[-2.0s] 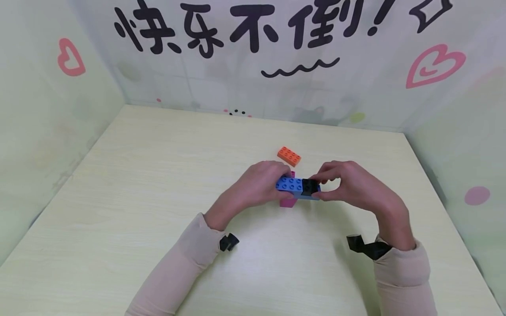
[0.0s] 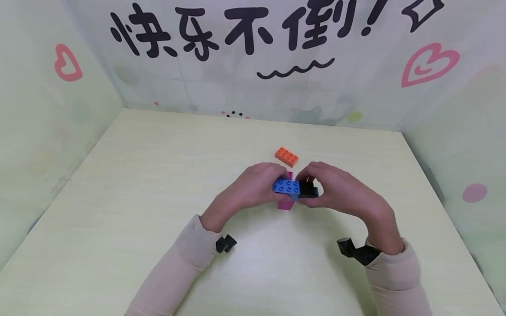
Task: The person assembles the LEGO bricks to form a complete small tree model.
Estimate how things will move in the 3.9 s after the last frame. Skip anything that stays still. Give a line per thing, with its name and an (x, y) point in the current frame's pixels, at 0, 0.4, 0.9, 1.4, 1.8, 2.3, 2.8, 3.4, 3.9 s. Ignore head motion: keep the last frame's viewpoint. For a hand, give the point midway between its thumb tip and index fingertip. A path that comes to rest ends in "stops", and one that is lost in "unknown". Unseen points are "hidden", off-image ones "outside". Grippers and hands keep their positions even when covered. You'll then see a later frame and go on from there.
orange 2x4 brick: (286, 157) (286, 157) (286, 157) (286, 157) (288, 158) (287, 157) (284, 151) (290, 181) (293, 184)
left hand: (289, 193) (289, 189) (277, 171) (286, 156) (287, 157) (286, 157) (282, 154) (288, 185) (290, 188)

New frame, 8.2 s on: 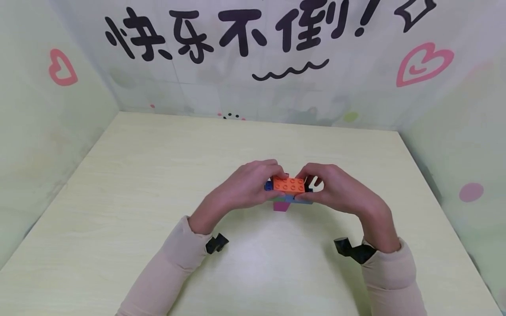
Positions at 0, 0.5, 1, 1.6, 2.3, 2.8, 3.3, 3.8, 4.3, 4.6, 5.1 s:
magenta 2x2 brick: hidden hidden (283, 175) (283, 175) (284, 175) (281, 173) (281, 159) (292, 177) (292, 181) stops
left hand: (285, 191) (286, 187) (275, 166) (286, 179) (289, 180) (284, 178) (286, 165) (296, 183) (298, 188) (298, 189) (294, 189)

